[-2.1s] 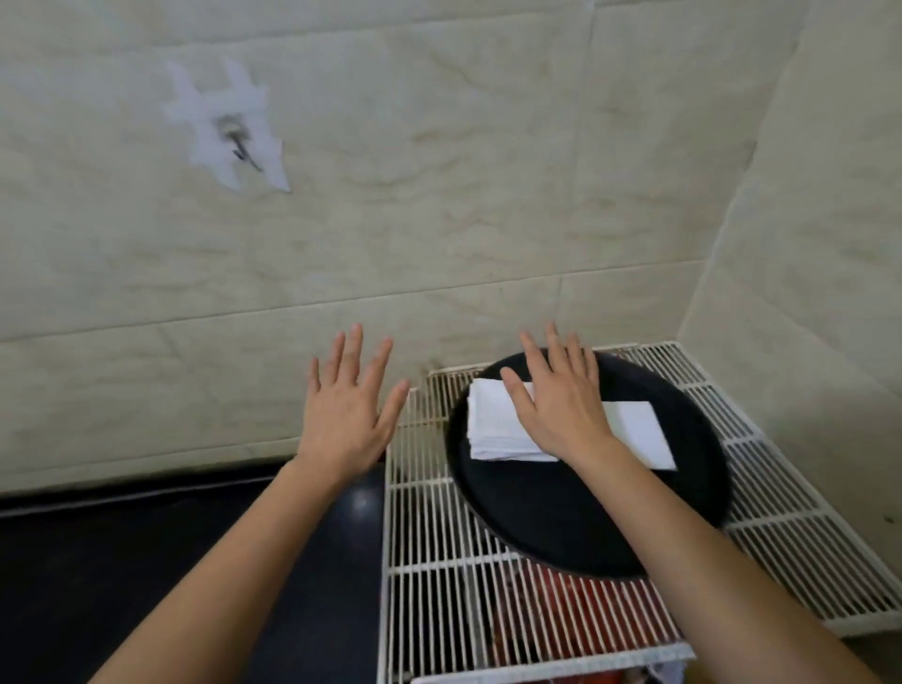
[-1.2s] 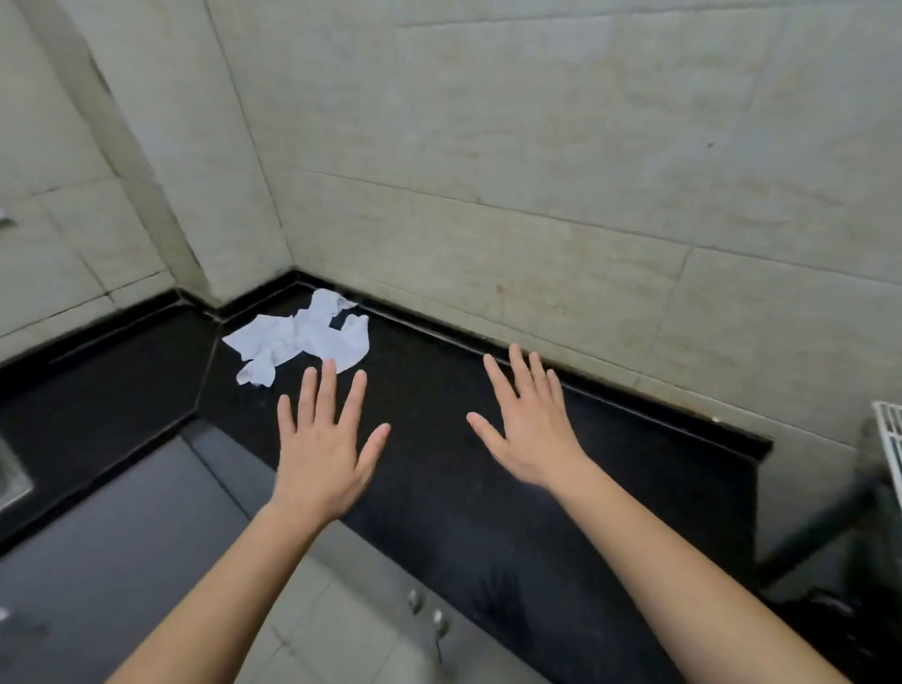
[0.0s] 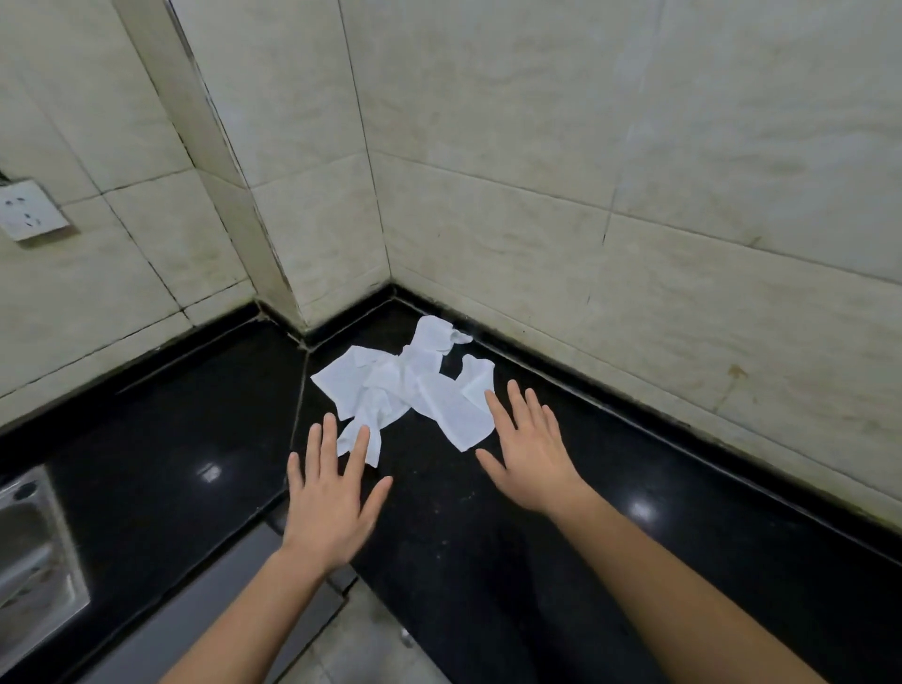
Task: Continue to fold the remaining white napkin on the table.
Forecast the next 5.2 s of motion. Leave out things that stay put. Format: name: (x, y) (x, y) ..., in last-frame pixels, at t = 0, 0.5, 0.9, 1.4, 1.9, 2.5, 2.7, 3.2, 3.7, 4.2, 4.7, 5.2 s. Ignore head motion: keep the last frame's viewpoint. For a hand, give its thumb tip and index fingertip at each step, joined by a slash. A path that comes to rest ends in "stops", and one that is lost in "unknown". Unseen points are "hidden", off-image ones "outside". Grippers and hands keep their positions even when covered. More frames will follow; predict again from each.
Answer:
white square napkin: (462, 403) (462, 403) (467, 428) (486, 449) (501, 435) (489, 512) (480, 538) (490, 523) (497, 521) (486, 514) (491, 519) (494, 518)
left hand: (385, 474)/(360, 428) (382, 464)/(386, 435) (392, 468)/(405, 440) (432, 457)/(439, 451) (456, 372)/(458, 372) (397, 536)/(402, 530) (378, 566)/(388, 563) (439, 483)/(438, 479) (457, 455)/(457, 454) (467, 492)/(474, 465) stops
right hand: (479, 444)/(493, 387) (441, 451)/(456, 417) (462, 519)/(462, 507) (521, 464)/(516, 470) (582, 410)/(582, 402) (523, 597)/(514, 589) (512, 631)/(503, 625) (546, 535)/(551, 526) (562, 508)/(563, 504) (486, 506)/(514, 483) (503, 515)/(536, 494) (531, 535)/(540, 549)

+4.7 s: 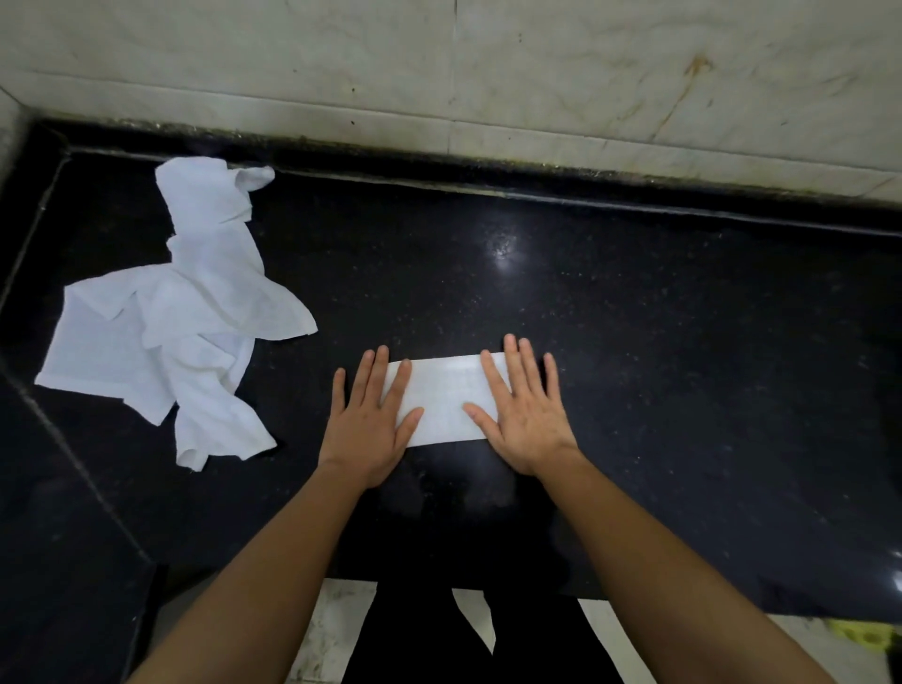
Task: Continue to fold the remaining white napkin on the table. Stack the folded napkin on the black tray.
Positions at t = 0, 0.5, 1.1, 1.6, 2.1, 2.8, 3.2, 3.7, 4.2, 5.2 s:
white square napkin: (448, 399) (453, 399) (443, 422) (390, 431) (391, 439) (401, 439) (409, 460) (418, 466) (415, 429) (817, 645)
left hand: (416, 406)/(399, 355) (415, 411)/(395, 362) (379, 448)/(359, 399) (355, 476)/(328, 411) (351, 453)/(339, 396) (391, 499)/(362, 402) (376, 470)/(345, 436) (389, 461)/(391, 396) (385, 412)/(392, 398) (789, 663)/(831, 610)
right hand: (473, 401)/(492, 350) (515, 403)/(526, 406) (514, 399)/(511, 396) (380, 439)/(382, 406) (413, 428)/(405, 399) (414, 458)/(424, 387) (442, 449)/(449, 436) (437, 459)/(439, 453) (441, 421)/(427, 385) outside

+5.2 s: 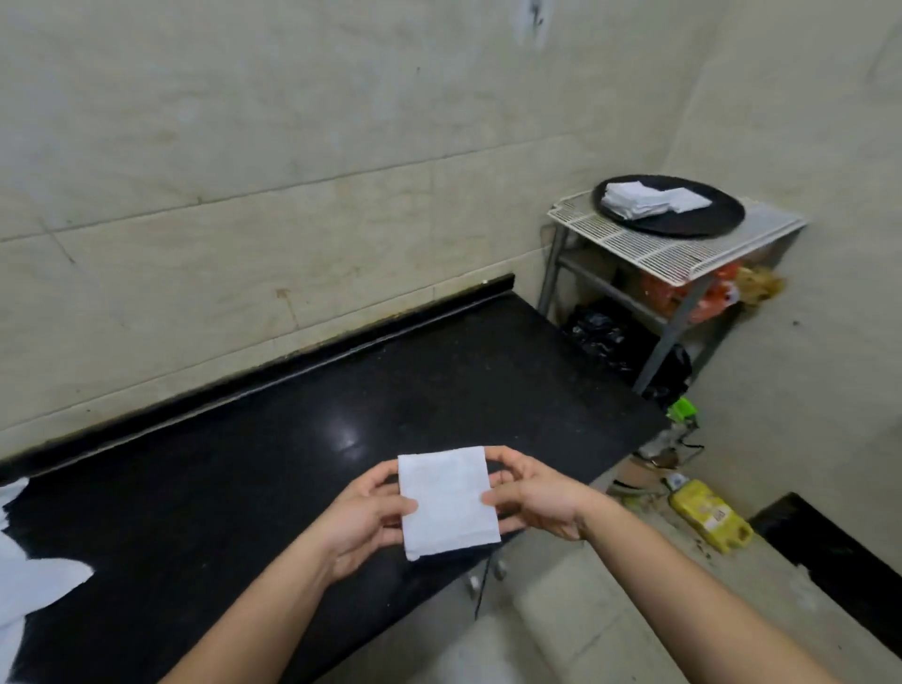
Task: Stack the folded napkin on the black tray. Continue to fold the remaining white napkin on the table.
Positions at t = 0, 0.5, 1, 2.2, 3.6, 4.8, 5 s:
white square napkin: (448, 502) (700, 459) (746, 336) (690, 193) (725, 173) hidden hidden
left hand: (415, 514)/(426, 476) (679, 452)/(669, 406) (733, 316)/(723, 291) (680, 186)/(648, 180) (670, 206)/(637, 197) (358, 681)/outside outside
right hand: (486, 505)/(470, 464) (755, 470)/(738, 424) (786, 331)/(776, 305) (710, 177)/(697, 170) (684, 185)/(672, 168) (391, 546)/(324, 489) (269, 584)/(207, 525)

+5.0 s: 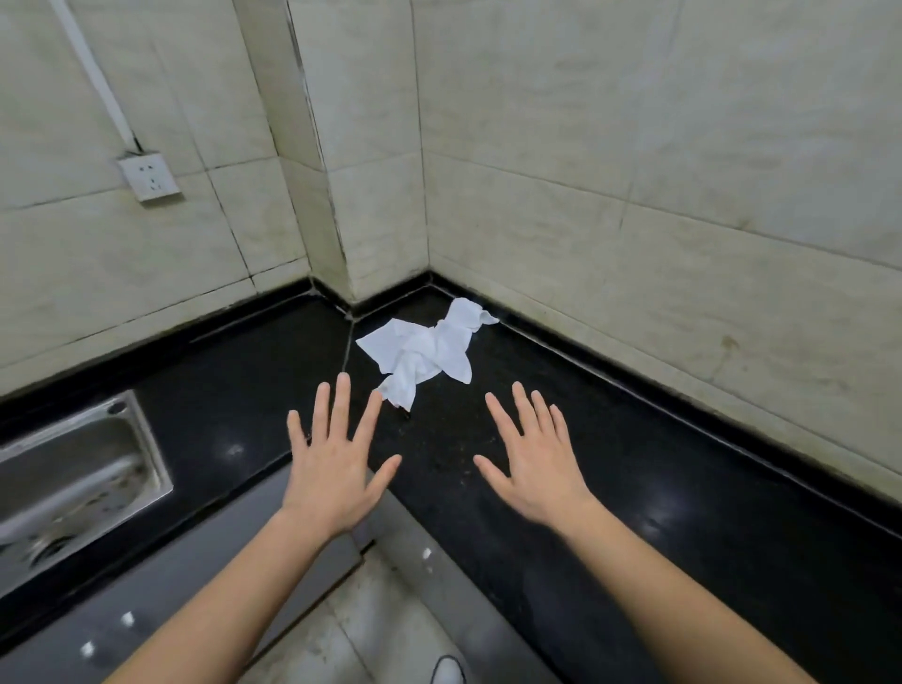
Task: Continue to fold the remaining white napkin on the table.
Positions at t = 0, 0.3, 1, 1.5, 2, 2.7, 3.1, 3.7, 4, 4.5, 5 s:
white square napkin: (450, 348) (450, 348) (450, 348) (445, 352) (446, 348) (459, 379) (478, 376) (516, 394) (482, 459) (497, 449) (501, 452)
left hand: (397, 455)/(370, 397) (387, 373)/(367, 334) (411, 343)/(415, 333) (415, 353)/(436, 338) (421, 356)/(451, 334) (442, 356)/(438, 347) (464, 324)/(461, 325) (458, 385)/(465, 383) (408, 462)/(414, 460) (465, 402)/(468, 401) (481, 396)/(479, 396)
right hand: (479, 454)/(496, 394) (460, 380)/(477, 336) (448, 364)/(457, 345) (452, 380)/(454, 378) (479, 330)/(482, 329) (514, 373)/(515, 371) (530, 365)/(534, 364) (537, 433)/(540, 430) (488, 517)/(492, 520) (539, 461)/(545, 457) (552, 450)/(560, 453)

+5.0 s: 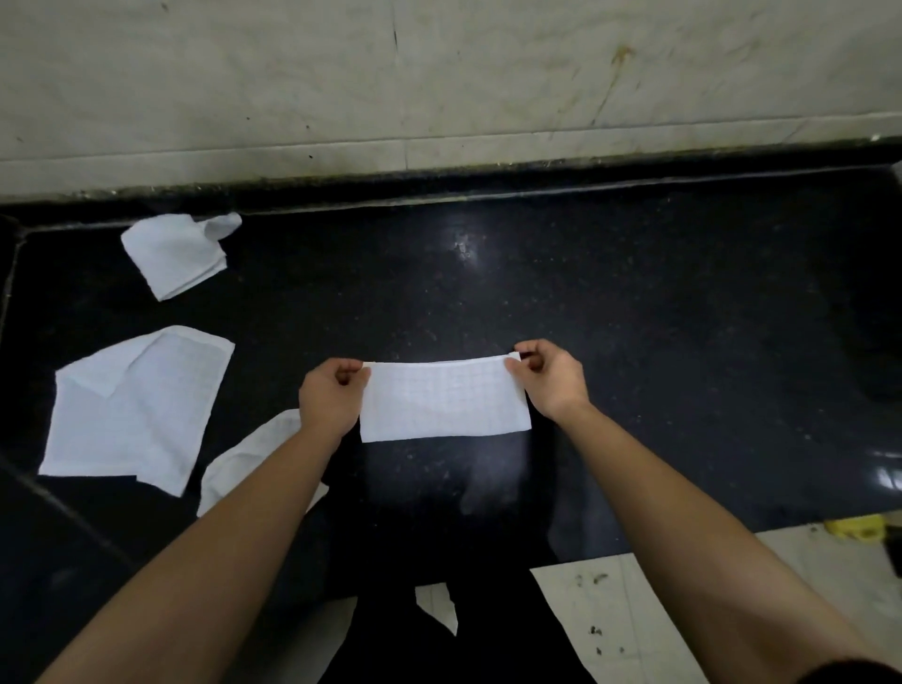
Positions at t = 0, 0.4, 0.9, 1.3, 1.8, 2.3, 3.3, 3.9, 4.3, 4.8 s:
white square napkin: (444, 399) (439, 400) (450, 400) (452, 402) (410, 404) (388, 407) (399, 407) (396, 430) (415, 440) (347, 402)
left hand: (364, 367)/(356, 363) (414, 418)/(396, 371) (412, 420)/(394, 367) (414, 431)/(390, 368) (337, 385)/(351, 390) (329, 394)/(335, 384) (373, 401)/(364, 350) (364, 421)/(348, 372) (397, 409)/(403, 403) (324, 389)/(318, 391)
right hand: (510, 358)/(515, 350) (452, 414)/(467, 361) (510, 387)/(543, 364) (517, 404)/(516, 408) (432, 401)/(441, 371) (397, 397)/(395, 381) (445, 409)/(456, 401) (431, 422)/(432, 418) (451, 438)/(449, 427) (390, 390)/(398, 397)

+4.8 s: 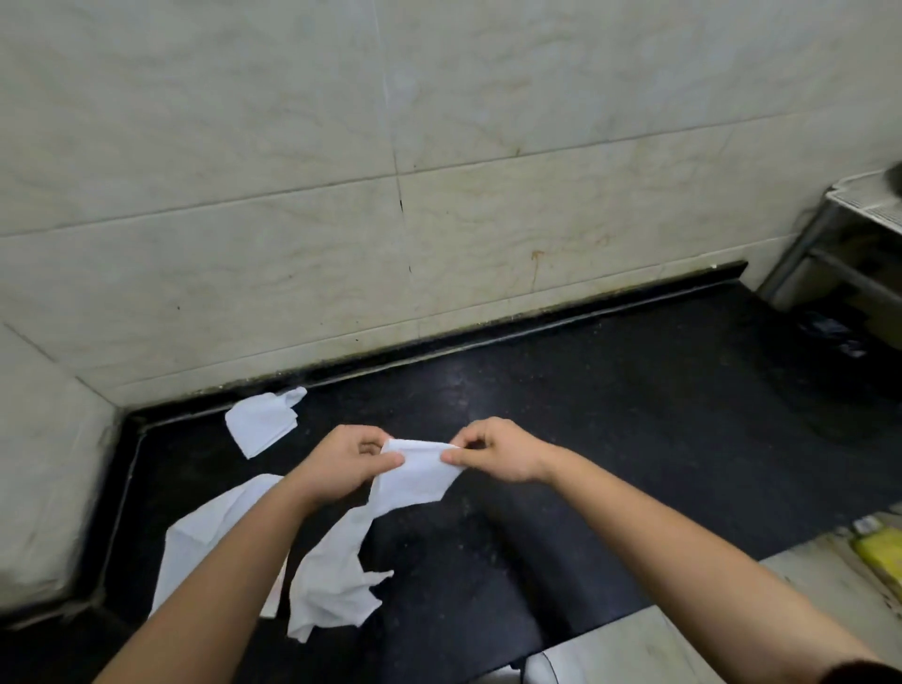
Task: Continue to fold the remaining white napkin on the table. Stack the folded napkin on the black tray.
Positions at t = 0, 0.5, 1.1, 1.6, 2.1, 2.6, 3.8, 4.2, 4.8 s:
white square napkin: (416, 472) (478, 510) (824, 586) outside outside outside outside outside outside
left hand: (402, 460)/(398, 463) (453, 472)/(465, 477) (761, 582)/(757, 522) outside outside outside outside outside outside
right hand: (443, 456)/(448, 464) (506, 517)/(505, 496) (859, 629)/(823, 552) outside outside outside outside outside outside

